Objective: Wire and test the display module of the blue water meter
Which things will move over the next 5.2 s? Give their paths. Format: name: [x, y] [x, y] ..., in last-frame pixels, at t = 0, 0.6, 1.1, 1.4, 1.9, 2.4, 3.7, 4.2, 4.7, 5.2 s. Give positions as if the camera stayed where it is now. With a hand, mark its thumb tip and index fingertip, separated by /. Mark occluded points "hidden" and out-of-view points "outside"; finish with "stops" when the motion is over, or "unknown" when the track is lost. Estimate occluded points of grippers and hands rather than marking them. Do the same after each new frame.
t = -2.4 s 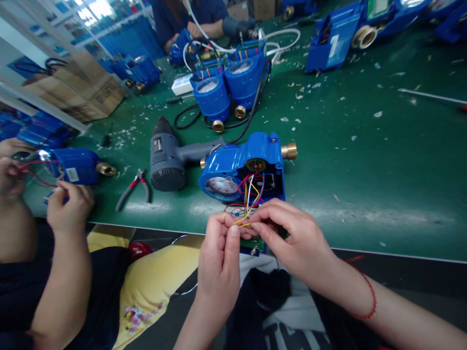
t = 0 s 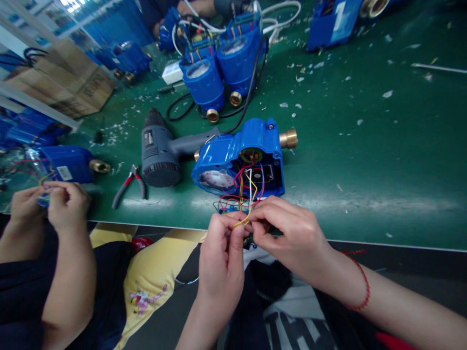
LCD display module in blue cover: [248, 236] [248, 236] [248, 236] [248, 236] [248, 236] [248, 236] [233, 244] [225, 246] [222, 247] [220, 247]
bundle of colored wires: [247, 207] [246, 207] [248, 208] [248, 208] [247, 208] [245, 205] [263, 197] [265, 198] [266, 200] [264, 203]
left hand: [240, 226]/[245, 231] [238, 225]/[246, 229] [241, 230]/[246, 235] [243, 230]/[248, 236] [238, 228]/[245, 234] [239, 223]/[241, 232] [201, 246]/[194, 228] [222, 253]/[213, 229] [213, 253]/[208, 225] [216, 256]/[206, 230]
right hand: [256, 219]/[250, 227] [261, 218]/[253, 221] [258, 220]/[253, 230] [263, 218]/[255, 224] [267, 215]/[261, 220] [273, 210]/[271, 217] [256, 212]/[259, 220] [258, 210]/[260, 218] [272, 199]/[268, 209] [252, 242]/[260, 263]

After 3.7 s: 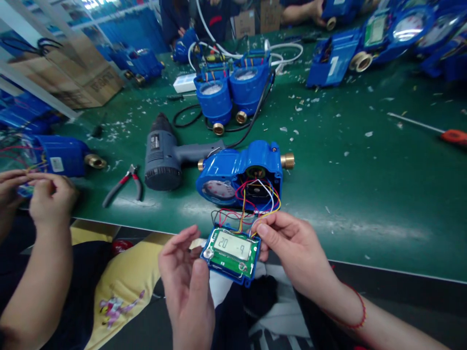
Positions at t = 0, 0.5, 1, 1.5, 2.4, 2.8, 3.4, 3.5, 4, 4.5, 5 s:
LCD display module in blue cover: [231, 254] [223, 255] [220, 255] [219, 255] [220, 254] [219, 252] [219, 248] [218, 247] [219, 250] stops
left hand: [198, 253]/[192, 235] [219, 262]/[210, 238] [211, 261]/[205, 233] [213, 265]/[203, 238] [213, 260]/[212, 231] [210, 254]/[215, 229] [205, 250]/[202, 226] [206, 250]/[202, 226] [206, 249]/[205, 222] [210, 255]/[210, 223] [210, 254]/[213, 225]
right hand: [254, 224]/[255, 233] [256, 223]/[256, 230] [270, 214]/[265, 223] [247, 254]/[253, 275] [255, 216]/[258, 226] [271, 204]/[274, 224] [249, 238]/[242, 233] [249, 235]/[249, 232] [248, 241]/[249, 241] [263, 230]/[267, 235] [270, 228]/[257, 234]

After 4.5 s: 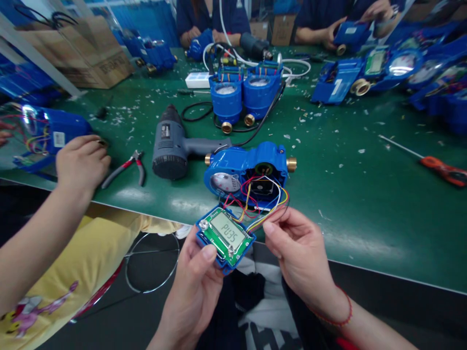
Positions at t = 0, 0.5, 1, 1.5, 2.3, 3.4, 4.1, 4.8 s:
left hand: [215, 239]/[215, 211] [214, 238]/[217, 215] [214, 237]/[215, 214] [215, 239]/[216, 215] [214, 236]/[216, 217] [215, 237]/[216, 213] [215, 240]/[214, 216] [221, 248]/[211, 224]
right hand: [265, 221]/[269, 226] [272, 220]/[260, 224] [267, 229]/[256, 231] [254, 230]/[256, 228] [280, 205]/[277, 216] [275, 218]/[263, 227] [275, 217]/[266, 227] [241, 229]/[241, 227]

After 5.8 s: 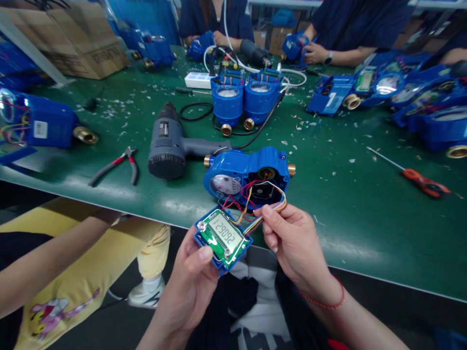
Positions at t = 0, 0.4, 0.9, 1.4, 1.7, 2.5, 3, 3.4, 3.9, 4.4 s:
left hand: [213, 242]/[215, 215] [210, 241]/[211, 213] [212, 245]/[210, 223] [218, 248]/[209, 230] [219, 249]/[209, 229] [212, 240]/[217, 218] [211, 240]/[214, 214] [216, 238]/[218, 216] stops
right hand: [262, 205]/[260, 216] [255, 218]/[251, 224] [247, 231]/[248, 233] [246, 233]/[250, 235] [246, 234]/[251, 235] [252, 231]/[255, 229] [246, 234]/[251, 232] [247, 236]/[250, 234] [246, 236]/[251, 233] [248, 226]/[253, 225]

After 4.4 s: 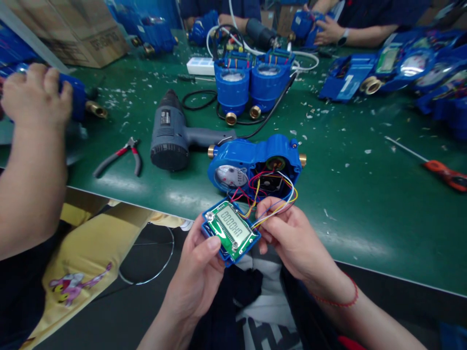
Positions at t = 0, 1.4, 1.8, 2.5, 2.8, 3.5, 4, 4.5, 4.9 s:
left hand: [222, 232]/[224, 211] [225, 237]/[219, 216] [224, 240]/[218, 220] [218, 235]/[217, 213] [222, 240]/[215, 220] [222, 240]/[215, 221] [217, 236]/[212, 216] stops
right hand: [255, 219]/[260, 217] [254, 225]/[260, 228] [269, 212]/[274, 215] [259, 228]/[257, 226] [258, 219]/[262, 225] [255, 221]/[260, 224] [262, 225]/[260, 223] [258, 223]/[258, 221] [260, 217]/[262, 220]

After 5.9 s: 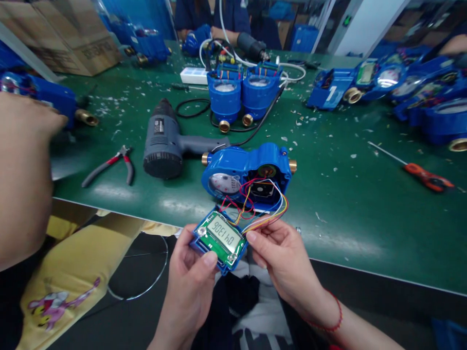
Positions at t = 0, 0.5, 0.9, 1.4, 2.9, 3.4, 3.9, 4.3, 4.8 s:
blue water meter body: [247, 174] [247, 174] [247, 174] [247, 174] [247, 174] [247, 174] [252, 172] [269, 158] [283, 161]
LCD display module in blue cover: [220, 241] [219, 238] [221, 239] [224, 240] [233, 243] [258, 246] [331, 227] [339, 144] [327, 108]
bundle of colored wires: [268, 211] [268, 212] [269, 211] [271, 210] [273, 206] [279, 206] [291, 185] [309, 145] [310, 135]
left hand: [217, 246]/[209, 228] [209, 239]/[210, 217] [213, 244]/[213, 219] [223, 249]/[212, 229] [235, 259]/[221, 242] unknown
right hand: [246, 230]/[249, 230] [251, 233]/[256, 235] [274, 215]/[275, 218] [246, 221]/[249, 222] [226, 221]/[222, 216] [279, 252]/[256, 205] [339, 187]/[304, 180] [355, 120]/[348, 125] [343, 81]/[329, 102]

